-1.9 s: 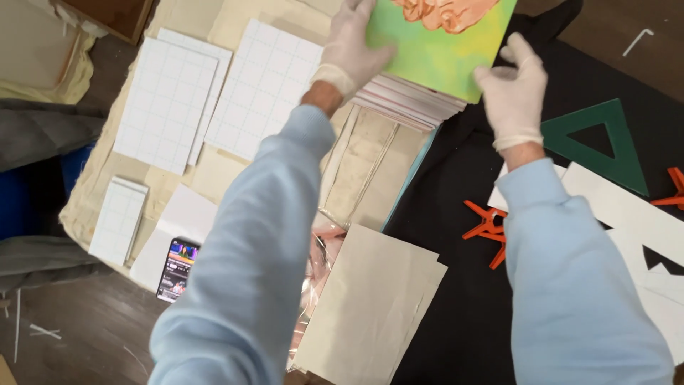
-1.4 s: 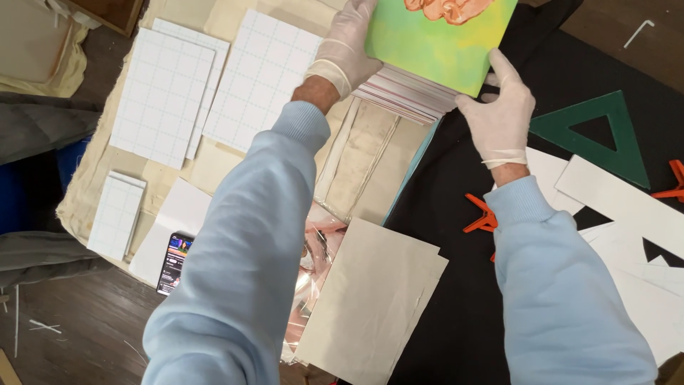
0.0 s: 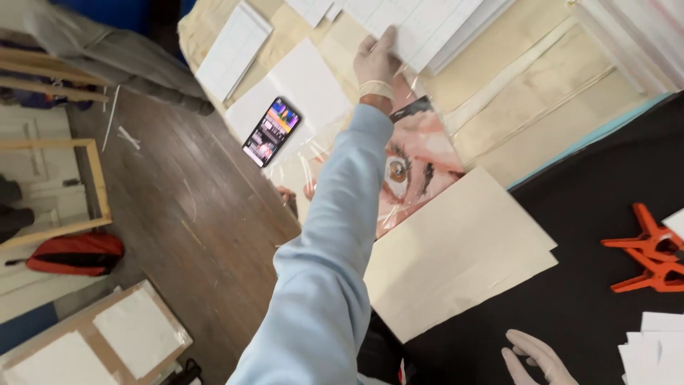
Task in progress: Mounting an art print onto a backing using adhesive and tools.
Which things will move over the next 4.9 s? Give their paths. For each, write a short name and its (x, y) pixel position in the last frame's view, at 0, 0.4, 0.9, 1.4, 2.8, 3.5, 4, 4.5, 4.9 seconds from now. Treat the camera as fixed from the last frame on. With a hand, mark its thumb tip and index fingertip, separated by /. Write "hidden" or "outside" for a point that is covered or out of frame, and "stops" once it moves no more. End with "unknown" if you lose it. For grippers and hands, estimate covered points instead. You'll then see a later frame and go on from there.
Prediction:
white adhesive board with green grid liner: (422, 15) (485, 150) (484, 314) (463, 334) (458, 349) (456, 352) stops
left hand: (391, 27)/(385, 33) (440, 232)/(440, 217) (423, 355)/(428, 346) (373, 356)/(377, 351) (388, 343)/(418, 342) (380, 341)/(417, 341) (385, 346)/(421, 338) (387, 347)/(421, 336) (390, 350)/(422, 338)
right hand: (505, 355)/(508, 334) (530, 368)/(535, 350) (417, 375)/(450, 359) (416, 380)/(435, 375) (411, 379)/(432, 375) (412, 382)/(431, 376) (418, 382)/(427, 379) (419, 377)/(426, 376) (422, 377)/(428, 381)

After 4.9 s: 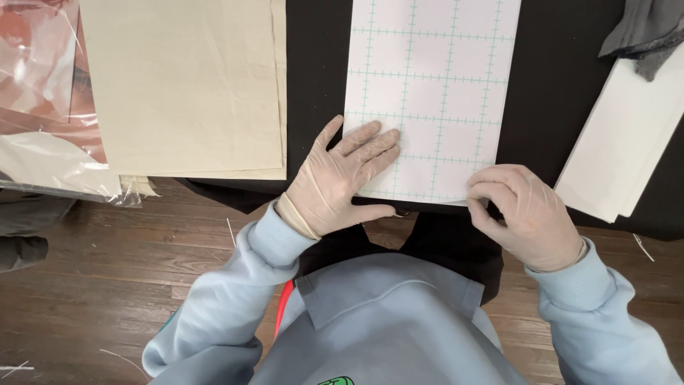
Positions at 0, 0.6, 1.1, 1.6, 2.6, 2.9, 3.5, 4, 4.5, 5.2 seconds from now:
white adhesive board with green grid liner: (429, 76) (432, 77) (430, 78) (429, 84) (431, 98) (430, 98) (430, 101) (431, 103) (430, 106) (436, 107)
left hand: (390, 215)/(393, 146) (408, 205)/(395, 146) (403, 198)/(393, 149) (403, 199)/(394, 151) (421, 270)/(417, 215) (427, 261)/(424, 209) (427, 255)/(423, 203) (422, 255)/(423, 201) (419, 255)/(417, 200) (420, 256)/(415, 199)
right hand: (470, 201)/(475, 190) (472, 198)/(481, 192) (474, 200)/(481, 196) (438, 210)/(439, 194) (443, 210)/(443, 203) (443, 211)/(445, 204) (429, 261)/(434, 227) (419, 253)/(432, 205) (414, 259)/(431, 205) (414, 267)/(429, 209)

